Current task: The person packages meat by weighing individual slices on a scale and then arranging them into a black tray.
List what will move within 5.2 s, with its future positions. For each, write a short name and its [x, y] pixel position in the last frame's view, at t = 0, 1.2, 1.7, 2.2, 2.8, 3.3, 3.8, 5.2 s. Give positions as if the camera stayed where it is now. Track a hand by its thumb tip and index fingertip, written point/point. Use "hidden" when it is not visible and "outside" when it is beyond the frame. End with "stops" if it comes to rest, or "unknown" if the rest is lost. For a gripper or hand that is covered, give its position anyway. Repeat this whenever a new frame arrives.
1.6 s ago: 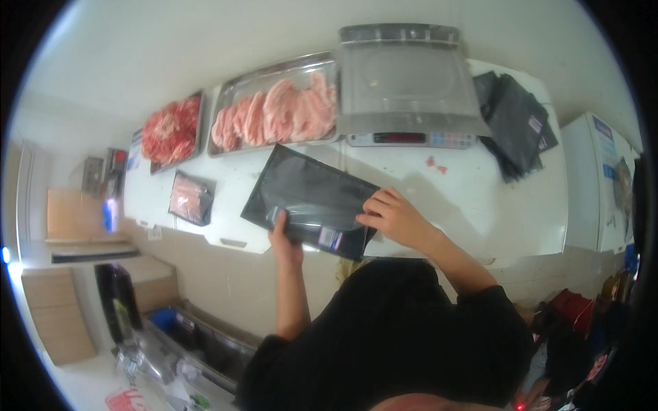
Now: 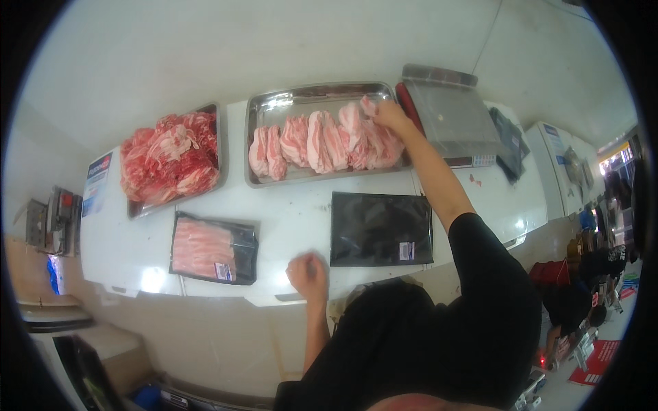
pork belly slice: [376, 121] [384, 125] [434, 126] [471, 232] [456, 237] [405, 231] [397, 237] [384, 254]
left hand: [316, 258]/[314, 256] [324, 254]/[323, 253] [311, 255]/[310, 254] [428, 239]/[424, 233] [429, 238]/[429, 235] [433, 243]/[434, 239] [436, 243]/[436, 240] [441, 248]/[438, 245]
right hand: [377, 119]/[381, 116] [372, 107]/[381, 108] [418, 118]/[400, 102] [464, 233]/[447, 222] [435, 234]/[415, 227] [395, 236]/[383, 228] [398, 230]/[389, 226] [390, 245]/[378, 241]

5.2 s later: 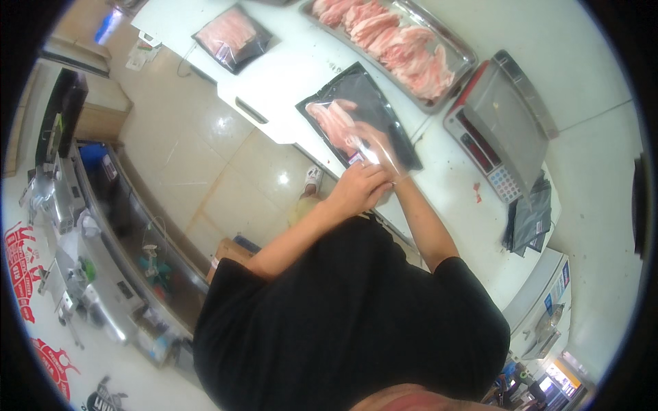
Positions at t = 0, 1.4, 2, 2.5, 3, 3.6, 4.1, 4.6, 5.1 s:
black vacuum bag with clear front: [357, 125] [368, 130] [366, 130] [372, 135] [364, 127] [364, 127] [360, 129] [363, 123] [352, 124]
pork belly slice: hidden hidden hidden [447, 77] [420, 73] [429, 173] [429, 216] [372, 131] [340, 105]
left hand: [388, 187]/[389, 179] [312, 105]/[311, 103] [313, 98]/[311, 98] [320, 106]/[319, 105] [348, 90]/[351, 76] [423, 159]/[438, 139] [390, 180]/[390, 174] [396, 170]/[395, 161] [372, 182]/[374, 172]
right hand: [352, 142]/[346, 130] [329, 124]/[321, 107] [436, 76]/[438, 70] [444, 71]/[452, 77] [424, 84]/[422, 81] [449, 191]/[427, 150] [430, 226]/[426, 197] [372, 143]/[365, 119] [341, 115]/[343, 93]

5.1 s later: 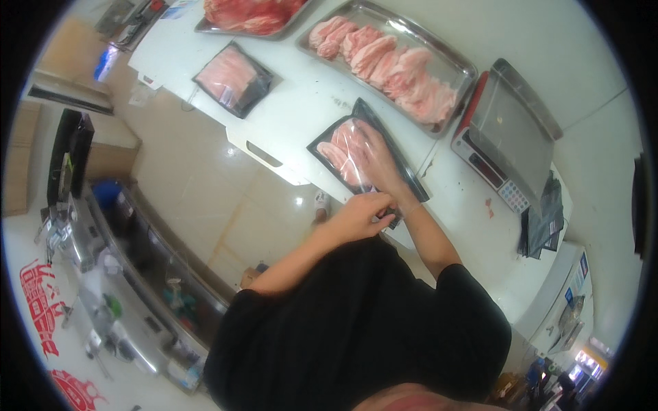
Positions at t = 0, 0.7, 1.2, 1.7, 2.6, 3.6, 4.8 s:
black vacuum bag with clear front: [367, 160] [382, 166] [381, 162] stops
pork belly slice: hidden hidden [427, 62] [450, 56] [439, 232] [371, 129] [373, 131]
left hand: [391, 215]/[392, 205] [326, 153]/[322, 143] [326, 151]/[324, 151] [328, 152]/[325, 155] [405, 202]/[403, 198] [338, 179]/[325, 184] [313, 139]/[304, 148]
right hand: [355, 149]/[355, 126] [457, 198]/[457, 191] [425, 54]/[441, 57] [445, 62]/[452, 54] [433, 250]/[435, 228] [357, 155]/[363, 125] [446, 66]/[446, 63]

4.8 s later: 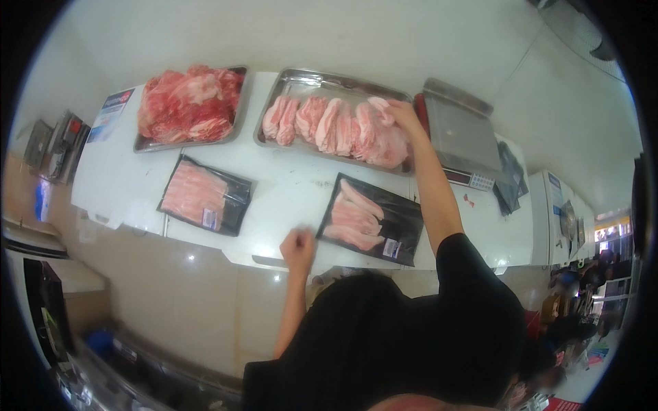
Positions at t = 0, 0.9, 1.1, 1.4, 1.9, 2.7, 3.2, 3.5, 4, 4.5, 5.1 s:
pork belly slice: [382, 111] [441, 246] [372, 223] [353, 221] [358, 215] stops
pork belly slice: hidden hidden hidden hidden hidden hidden [358, 126] [368, 115] [384, 113] [418, 222] [437, 228]
left hand: [308, 229]/[304, 240] [416, 234]/[415, 234] [420, 231]/[420, 232] [411, 252]/[406, 257] [321, 232]/[316, 240] [302, 235]/[300, 246] [304, 235]/[302, 242] [307, 233]/[305, 241] [326, 222]/[322, 226] [415, 218]/[411, 207] [439, 233]/[437, 223]
right hand: [385, 108]/[381, 104] [439, 245]/[427, 234] [386, 236]/[378, 231] [341, 229]/[335, 222] [372, 232]/[364, 224] [355, 113]/[356, 110] [356, 109]/[359, 104] [369, 99]/[371, 95] [402, 113]/[395, 98] [446, 199]/[438, 185] [446, 226]/[443, 216]

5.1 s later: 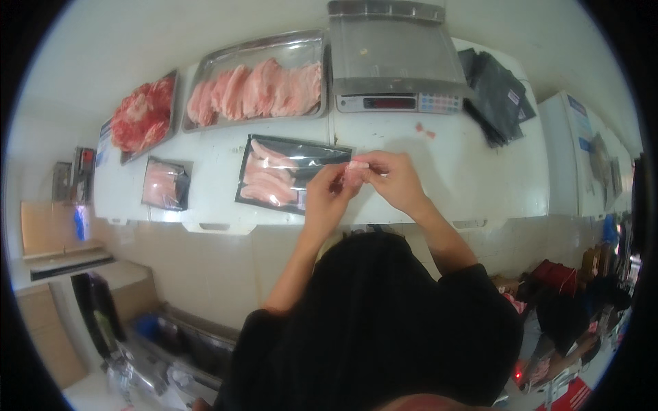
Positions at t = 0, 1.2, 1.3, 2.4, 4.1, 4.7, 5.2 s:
black vacuum bag with clear front: [293, 175] [278, 176] [281, 175] [301, 173] [289, 173] stops
pork belly slice: [355, 175] [269, 169] stops
pork belly slices: hidden hidden hidden [280, 85] [341, 186] [338, 179] [336, 174]
left hand: [355, 182]/[352, 168] [321, 209]/[311, 212] [313, 211]/[302, 215] [252, 194]/[251, 201] [306, 168]/[321, 168] [330, 179]/[331, 165] [343, 191]/[330, 168]
right hand: [359, 172]/[355, 158] [276, 174]/[261, 164] [276, 176]/[261, 166] [266, 76]/[272, 72] [352, 181]/[341, 174] [348, 182]/[338, 164] [340, 171]/[336, 157]

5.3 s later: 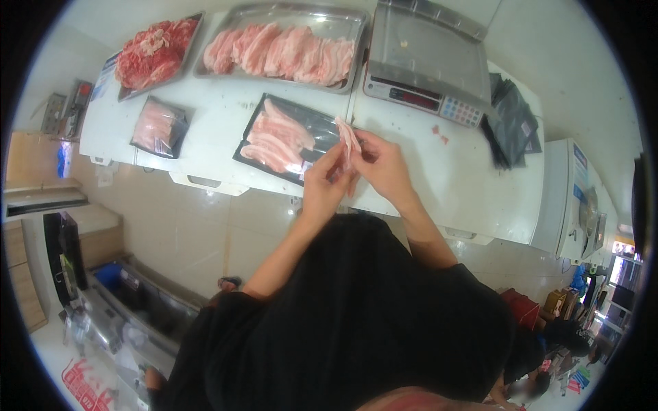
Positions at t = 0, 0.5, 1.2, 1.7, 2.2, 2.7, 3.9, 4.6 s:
black vacuum bag with clear front: [297, 141] [297, 141] [297, 141] [299, 145] [292, 139] [299, 143] [301, 144] [326, 103]
pork belly slice: [266, 157] [266, 157] [266, 157] [266, 157] [266, 157] [266, 157] [266, 157] [290, 108]
pork belly slices: [350, 150] [339, 153] [383, 175] [398, 196] [302, 135] [294, 133] [286, 132] [315, 85]
left hand: [352, 169]/[344, 144] [320, 134]/[327, 130] [359, 143]/[359, 136] [354, 165]/[346, 160] [342, 161]/[337, 158] [293, 179]/[293, 175] [242, 162]/[242, 160] [225, 159]/[226, 153]
right hand: [354, 150]/[351, 133] [356, 143]/[353, 125] [383, 177]/[371, 157] [414, 210]/[400, 183] [315, 147]/[309, 121] [308, 145]/[308, 129] [276, 147]/[268, 118] [312, 104]/[306, 83]

